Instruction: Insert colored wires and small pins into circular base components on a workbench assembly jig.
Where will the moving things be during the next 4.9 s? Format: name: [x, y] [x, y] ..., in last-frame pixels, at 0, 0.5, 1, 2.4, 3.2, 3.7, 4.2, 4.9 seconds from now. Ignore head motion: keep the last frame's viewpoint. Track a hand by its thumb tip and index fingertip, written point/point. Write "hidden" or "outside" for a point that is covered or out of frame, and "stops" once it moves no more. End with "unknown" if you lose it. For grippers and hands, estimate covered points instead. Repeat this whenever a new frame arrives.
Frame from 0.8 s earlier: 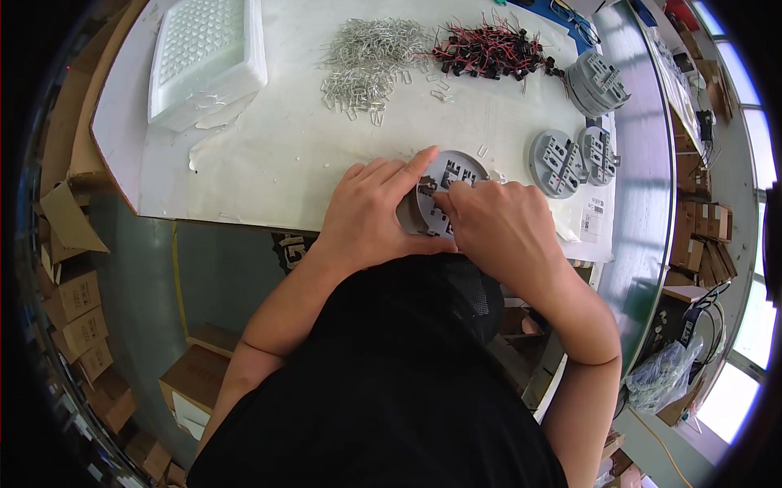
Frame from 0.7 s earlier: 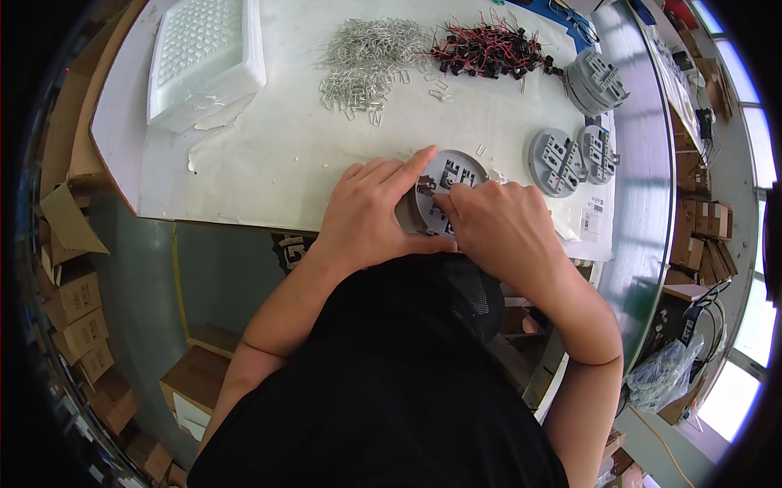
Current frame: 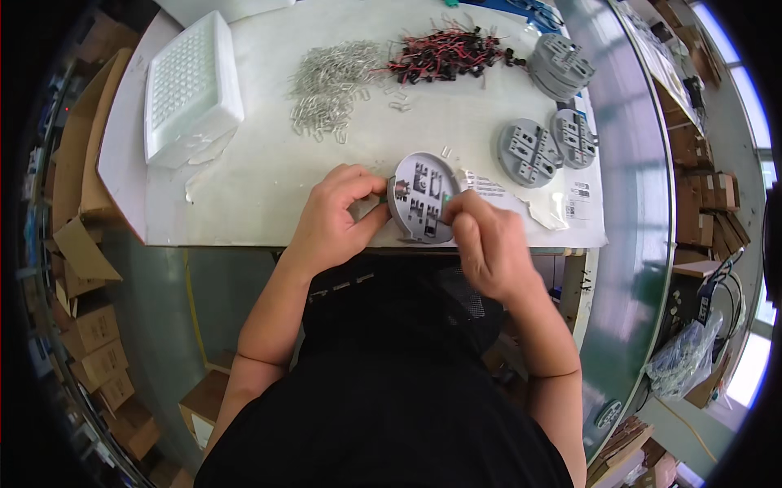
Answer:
gray circular base: [424, 198] [406, 191] [401, 184] [658, 270] stops
gray circular base: [528, 152] [528, 152] [528, 152] [380, 202] [405, 192] stops
metal tweezers: [410, 202] [411, 202] [421, 201] [453, 145] [490, 149] [444, 140] [444, 135] [437, 138]
small green-capped piece: hidden hidden hidden hidden [368, 169] [389, 179] stops
left hand: [385, 211]/[385, 191] [381, 207]/[385, 195] [381, 204]/[388, 187] [407, 246]/[382, 146] [379, 184]/[372, 151] [387, 189]/[390, 161] stops
right hand: [425, 231]/[448, 221] [423, 208]/[453, 216] [421, 226]/[439, 214] [446, 164]/[452, 159] [446, 148]/[450, 147] [420, 157]/[436, 162] [415, 151]/[432, 159] [418, 144]/[426, 157]

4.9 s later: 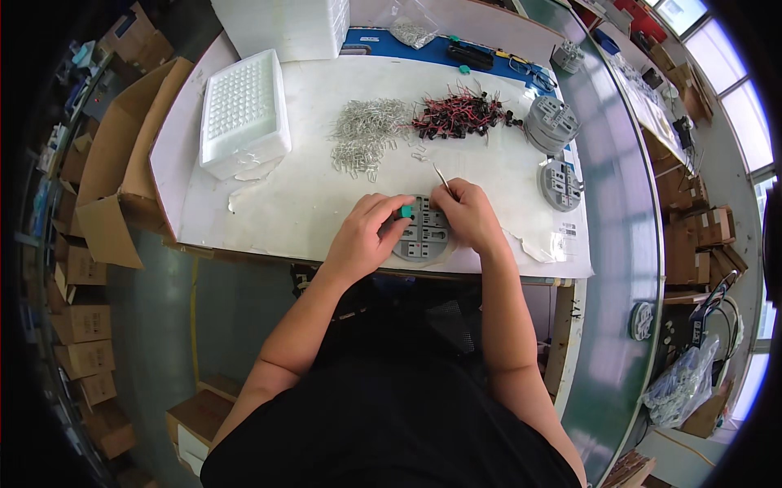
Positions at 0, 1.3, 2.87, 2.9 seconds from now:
gray circular base: [419, 228] [425, 232] [434, 213] [434, 213]
metal tweezers: [447, 187] [460, 121] [496, 224] [498, 224]
small green-capped piece: [404, 212] [426, 211] [442, 190] [442, 190]
left hand: [406, 225]/[410, 201] [433, 267]/[435, 191] [452, 221]/[448, 211] [454, 223]/[449, 213]
right hand: [432, 190]/[437, 203] [455, 145]/[462, 134] [462, 234]/[463, 220] [464, 231]/[465, 217]

